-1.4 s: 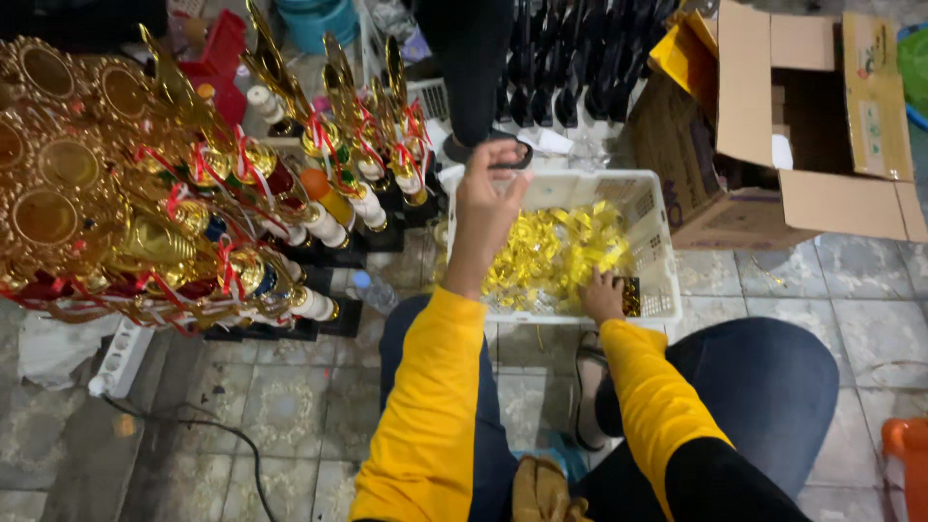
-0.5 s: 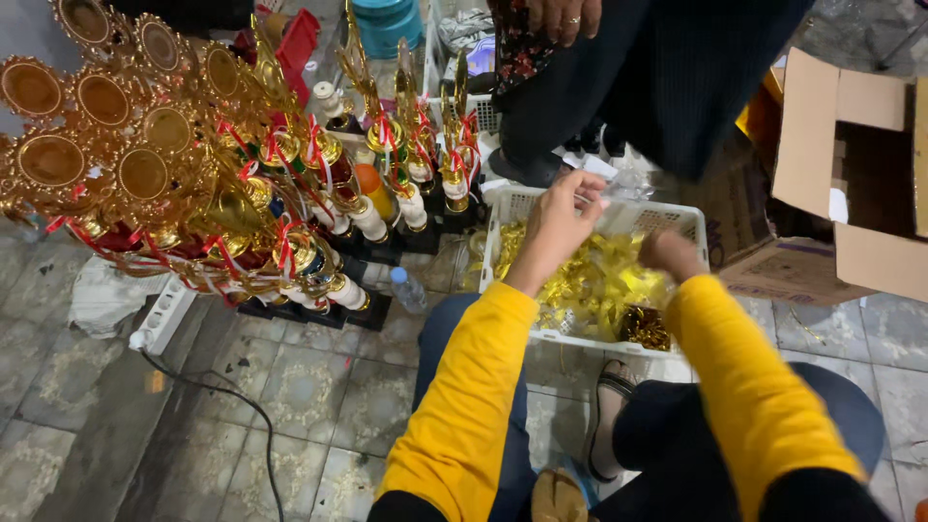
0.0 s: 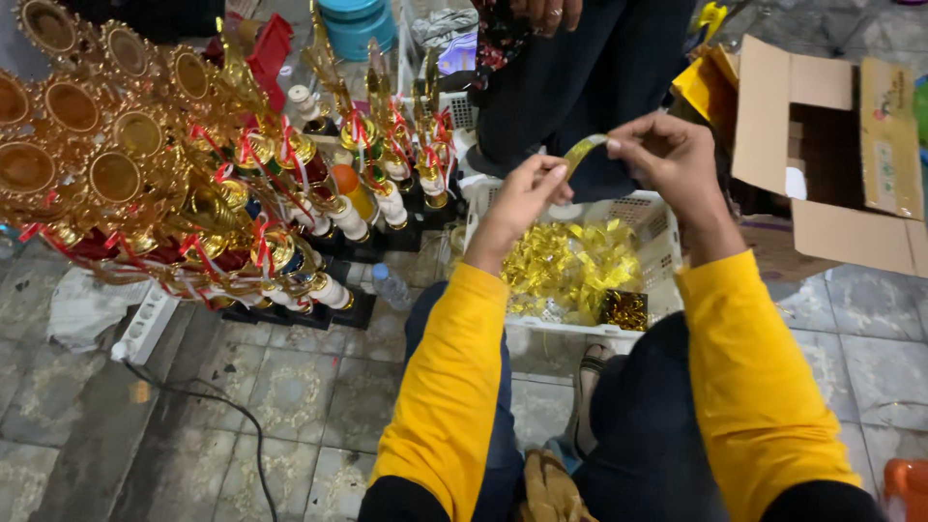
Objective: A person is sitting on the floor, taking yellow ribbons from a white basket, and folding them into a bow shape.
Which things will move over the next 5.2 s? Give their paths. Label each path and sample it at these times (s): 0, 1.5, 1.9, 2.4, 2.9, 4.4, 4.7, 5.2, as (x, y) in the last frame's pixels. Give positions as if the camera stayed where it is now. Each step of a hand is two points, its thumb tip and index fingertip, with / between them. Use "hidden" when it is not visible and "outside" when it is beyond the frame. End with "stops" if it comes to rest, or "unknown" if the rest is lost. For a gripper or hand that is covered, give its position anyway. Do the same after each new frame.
yellow ribbon: (583, 146) (563, 178) (561, 154) (573, 148) (568, 146) (572, 151) (577, 152) (587, 158)
left hand: (562, 168)/(567, 161) (555, 173)/(550, 156) (560, 153)/(549, 144) (574, 169)/(567, 152) (573, 166)/(564, 154) (577, 165)/(574, 157) (580, 167)/(578, 157) (580, 172)/(571, 152)
right hand: (606, 147)/(611, 134) (572, 156)/(574, 149) (560, 184)/(572, 151) (573, 169)/(584, 141) (577, 169)/(591, 123) (585, 168)/(605, 111) (585, 168)/(604, 113) (586, 170)/(604, 123)

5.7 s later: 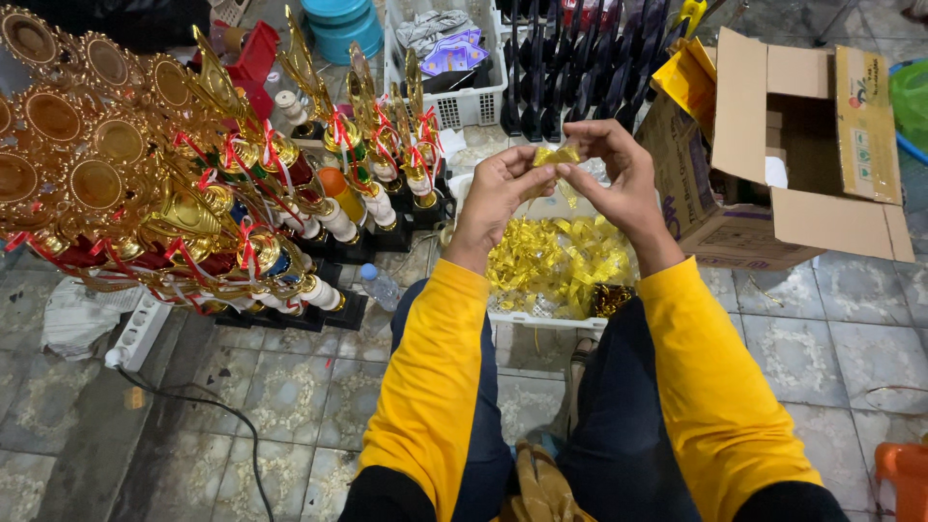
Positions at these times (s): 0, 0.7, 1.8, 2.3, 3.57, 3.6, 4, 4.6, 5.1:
gold twist tie: hidden hidden hidden (591, 140) (549, 140) (550, 140) (561, 159) (556, 167) (552, 161)
left hand: (555, 169)/(550, 154) (555, 167)/(549, 162) (548, 164)/(540, 157) (553, 174)/(543, 167) (543, 154)/(545, 155) (544, 154)/(545, 156) (545, 156)/(546, 157) stops
right hand: (558, 167)/(570, 121) (602, 255)/(596, 250) (647, 227)/(649, 214) (623, 133)/(635, 112) (566, 179)/(563, 166) (566, 180)/(563, 166) (581, 179)/(566, 163) (563, 180)/(563, 144) (559, 176)/(559, 138)

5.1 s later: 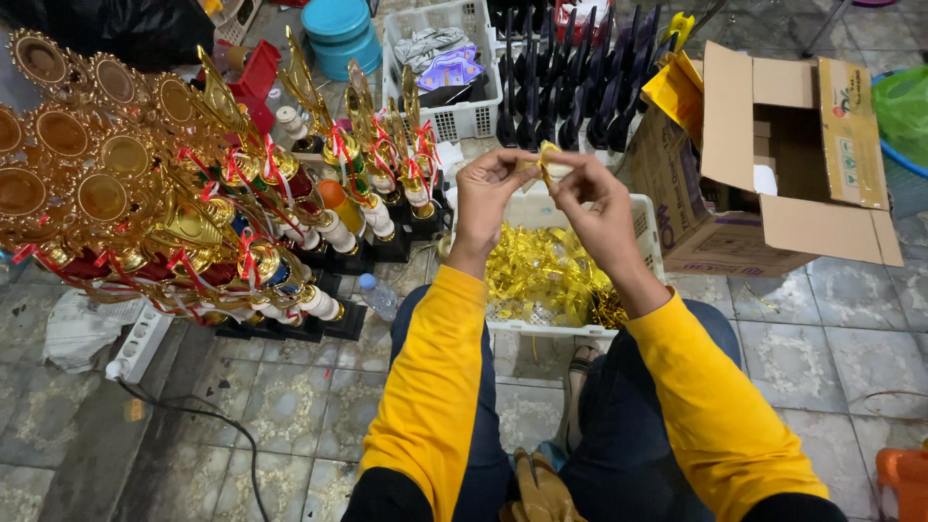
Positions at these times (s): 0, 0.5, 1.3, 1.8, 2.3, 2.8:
yellow ribbon: (542, 157) (544, 162) (556, 169) (538, 194) (544, 168) (556, 171)
gold twist tie: (545, 173) (547, 179) (555, 181) (550, 188) (544, 190) (553, 190)
left hand: (545, 167)/(535, 152) (535, 166)/(534, 153) (554, 175)/(554, 162) (549, 187)/(539, 183) (547, 177)/(544, 164) (563, 176)/(558, 161)
right hand: (553, 188)/(552, 151) (554, 186)/(561, 175) (572, 175)/(576, 160) (560, 191)/(563, 181) (563, 186)/(559, 174) (571, 170)/(582, 141)

